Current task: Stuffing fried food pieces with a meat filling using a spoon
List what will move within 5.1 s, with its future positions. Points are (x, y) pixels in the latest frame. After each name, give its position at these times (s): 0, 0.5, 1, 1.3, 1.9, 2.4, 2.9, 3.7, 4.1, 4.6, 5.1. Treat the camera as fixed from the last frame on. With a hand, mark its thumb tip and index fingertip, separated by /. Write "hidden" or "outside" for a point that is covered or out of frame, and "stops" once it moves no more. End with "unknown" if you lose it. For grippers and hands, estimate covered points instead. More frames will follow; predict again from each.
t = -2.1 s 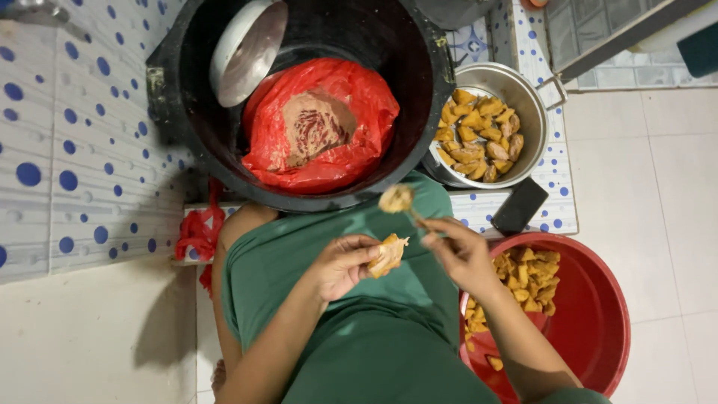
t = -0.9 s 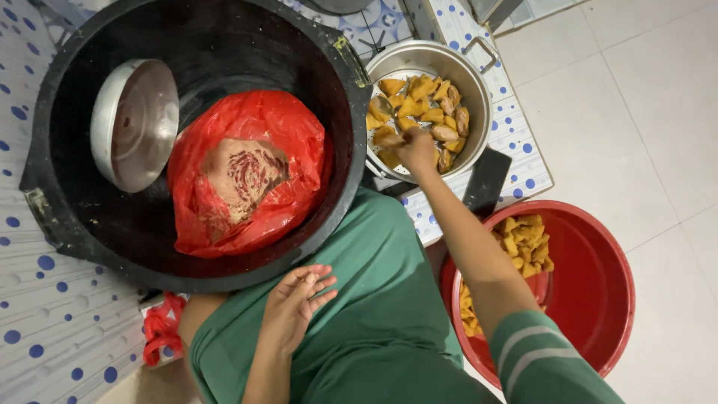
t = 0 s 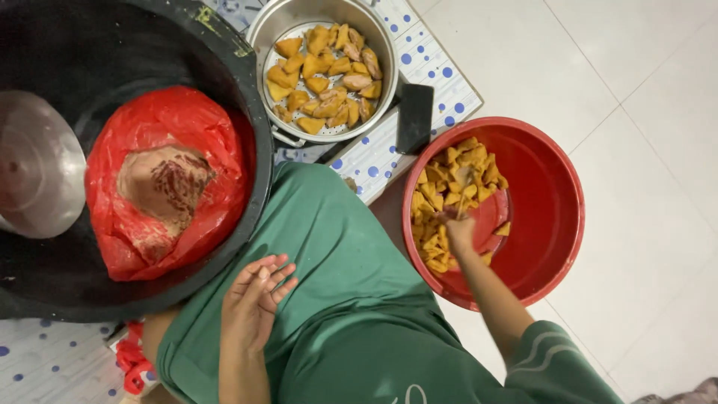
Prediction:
gold metal spoon: (462, 196) (447, 189) (390, 212) (358, 227) (319, 243) (288, 245) (211, 247) (180, 247) (181, 179) (176, 175) (168, 172)
fried tofu piece: hidden hidden (368, 240) (332, 276) (314, 278) (285, 278) (223, 274) (200, 281) (183, 275) (175, 275) (176, 277)
left hand: (265, 271)/(274, 260) (267, 282)/(275, 271) (351, 282)/(346, 258) (337, 286)/(321, 262) (319, 291)/(312, 271) (284, 285)/(275, 270) (231, 281)/(208, 273) (202, 284)/(197, 271) (186, 280)/(170, 270) (176, 282)/(167, 269) (177, 283)/(167, 273)
right hand: (438, 214)/(444, 208) (423, 200)/(432, 196) (383, 235)/(389, 240) (343, 276)/(342, 254) (313, 289)/(316, 273) (297, 278)/(293, 270) (227, 275)/(214, 267) (193, 277)/(186, 268) (201, 183)/(200, 182) (191, 180)/(193, 181) (191, 172)/(196, 174)

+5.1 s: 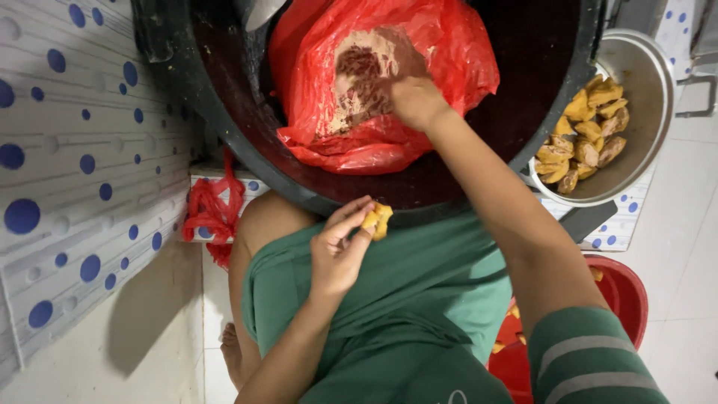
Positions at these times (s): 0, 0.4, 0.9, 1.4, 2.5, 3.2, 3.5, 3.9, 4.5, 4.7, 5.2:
gold metal spoon: (387, 81) (444, 185) (447, 268) (459, 279) (463, 284) (489, 279) (488, 309) (484, 293) (482, 299) (486, 305) (532, 338)
fried tofu piece: (377, 220) (368, 208) (403, 227) (422, 243) (424, 239) (396, 225) (412, 233) (431, 247) (447, 269) (446, 267) (422, 236)
left hand: (372, 225)/(373, 209) (369, 226)/(363, 203) (409, 258)/(403, 238) (429, 280)/(426, 266) (434, 275)/(428, 256) (397, 252)/(399, 241) (426, 268)/(418, 242) (437, 278)/(433, 260) (455, 308)/(460, 296) (445, 300)/(453, 289) (428, 272)/(430, 258)
right hand: (407, 102)/(405, 106) (481, 220)/(468, 231) (461, 298)/(458, 280) (475, 311)/(473, 292) (478, 322)/(475, 302) (507, 319)/(502, 296) (503, 337)/(496, 323) (501, 326)/(492, 308) (506, 329)/(496, 314) (505, 333)/(498, 319) (544, 361)/(540, 351)

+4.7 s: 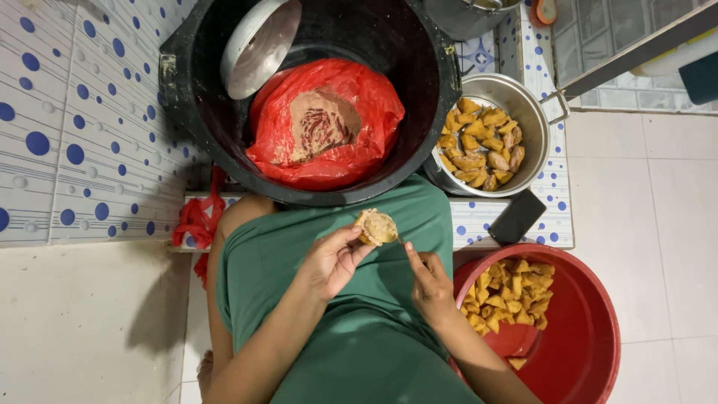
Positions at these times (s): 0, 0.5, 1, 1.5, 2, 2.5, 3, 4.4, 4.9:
gold metal spoon: (398, 239) (417, 236) (407, 240) (407, 247) (414, 256) (427, 245) (436, 246) (558, 248) (507, 294)
fried tofu piece: (374, 227) (352, 206) (373, 231) (372, 242) (358, 241) (374, 280) (389, 291) (479, 98) (479, 98)
left hand: (358, 228)/(364, 221) (344, 211)/(346, 202) (369, 234)/(371, 222) (370, 244)/(373, 234) (365, 244)/(366, 232) (388, 276)/(393, 263) (399, 283)/(395, 278) (366, 226)/(371, 219) (370, 235)/(377, 231)
right hand: (420, 264)/(407, 247) (434, 258)/(421, 241) (438, 266)/(415, 249) (437, 269)/(417, 254) (446, 281)/(428, 266) (418, 294)/(407, 248) (430, 290)/(423, 267) (529, 248)/(535, 249) (483, 287)/(494, 287)

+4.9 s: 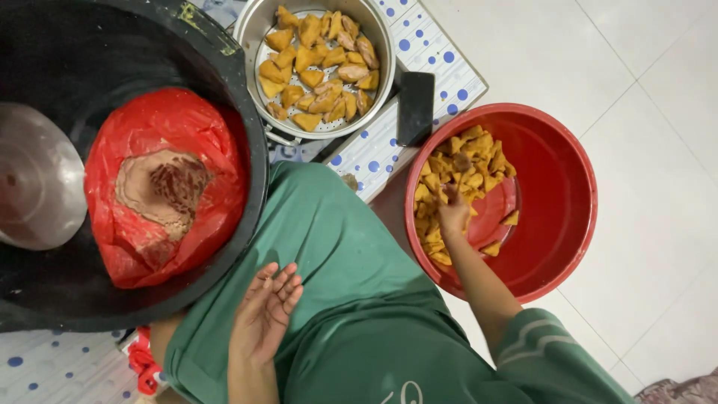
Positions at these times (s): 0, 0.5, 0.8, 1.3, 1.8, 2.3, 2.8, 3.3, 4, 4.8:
gold metal spoon: (459, 183) (466, 173) (448, 193) (340, 278) (339, 259) (314, 259) (278, 263) (237, 241) (180, 175) (167, 183)
fried tofu piece: hidden hidden (406, 199) (310, 283) (321, 293) (311, 299) (287, 296) (254, 283) (201, 279) (186, 288)
left hand: (270, 281)/(276, 268) (274, 287)/(279, 273) (314, 276)/(320, 261) (320, 293)/(306, 266) (322, 305)/(310, 279) (304, 306)/(301, 284) (281, 291)/(276, 288) (244, 282)/(242, 276) (199, 284)/(192, 284) (186, 293)/(177, 293)
right hand: (435, 193)/(445, 185) (445, 187)/(453, 182) (417, 216)/(428, 201) (323, 305)/(322, 281) (322, 302)/(325, 282) (316, 297)/(317, 286) (289, 300)/(285, 288) (257, 277)/(251, 268) (199, 187)/(191, 180) (181, 179)/(193, 179)

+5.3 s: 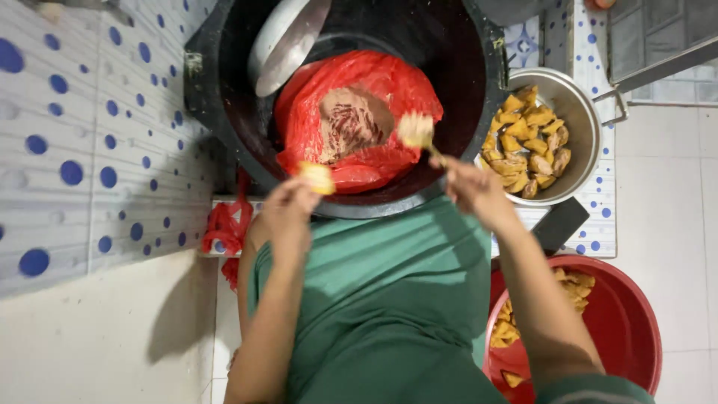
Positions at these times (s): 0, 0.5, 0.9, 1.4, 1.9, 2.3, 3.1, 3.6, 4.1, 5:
gold metal spoon: (432, 150) (436, 235) (438, 254) (457, 261) (455, 278) (471, 256) (451, 281) (459, 284) (487, 280) (553, 151)
fried tofu piece: (316, 178) (394, 217) (406, 234) (384, 222) (408, 237) (399, 246) (392, 235) (408, 254) (415, 281) (513, 164)
left hand: (310, 183)/(304, 177) (391, 224)/(387, 218) (397, 242)/(398, 238) (377, 228)/(381, 226) (402, 246)/(399, 239) (393, 249)/(392, 243) (385, 245)/(388, 234) (402, 255)/(406, 252) (416, 274)/(426, 272) (421, 240)/(425, 240)
right hand: (450, 175)/(437, 162) (452, 264)/(445, 245) (466, 280)/(448, 263) (489, 290)/(469, 273) (485, 302)/(463, 284) (491, 296)/(472, 268) (479, 305)/(464, 291) (481, 310)/(467, 291) (456, 319)/(468, 275) (536, 172)/(542, 172)

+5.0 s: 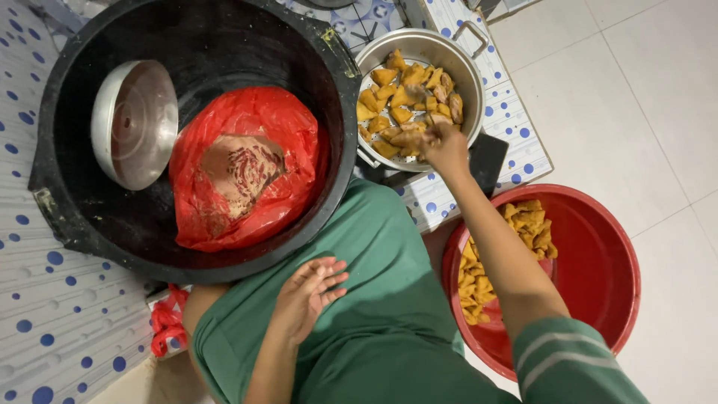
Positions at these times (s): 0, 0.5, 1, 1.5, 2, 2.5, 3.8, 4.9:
gold metal spoon: (425, 114) (431, 114) (529, 230) (486, 248) (495, 246) (413, 262) (346, 247) (248, 153)
fried tofu piece: (406, 137) (392, 116) (392, 116) (392, 116) (392, 116) (392, 116) (392, 116) hidden
fried tofu piece: hidden hidden hidden hidden (443, 259) (370, 296) (329, 283) (239, 249)
left hand: (324, 268)/(333, 262) (317, 270)/(327, 263) (326, 281)/(335, 272) (333, 291)/(341, 282) (371, 287)/(381, 277) (372, 302)/(367, 274) (324, 281)/(320, 270) (243, 256)/(238, 252)
right hand: (420, 141)/(426, 138) (418, 137)/(426, 127) (498, 246)/(514, 249) (462, 265)/(473, 268) (444, 269)/(479, 274) (375, 306)/(389, 288) (335, 285)/(335, 274) (257, 168)/(248, 155)

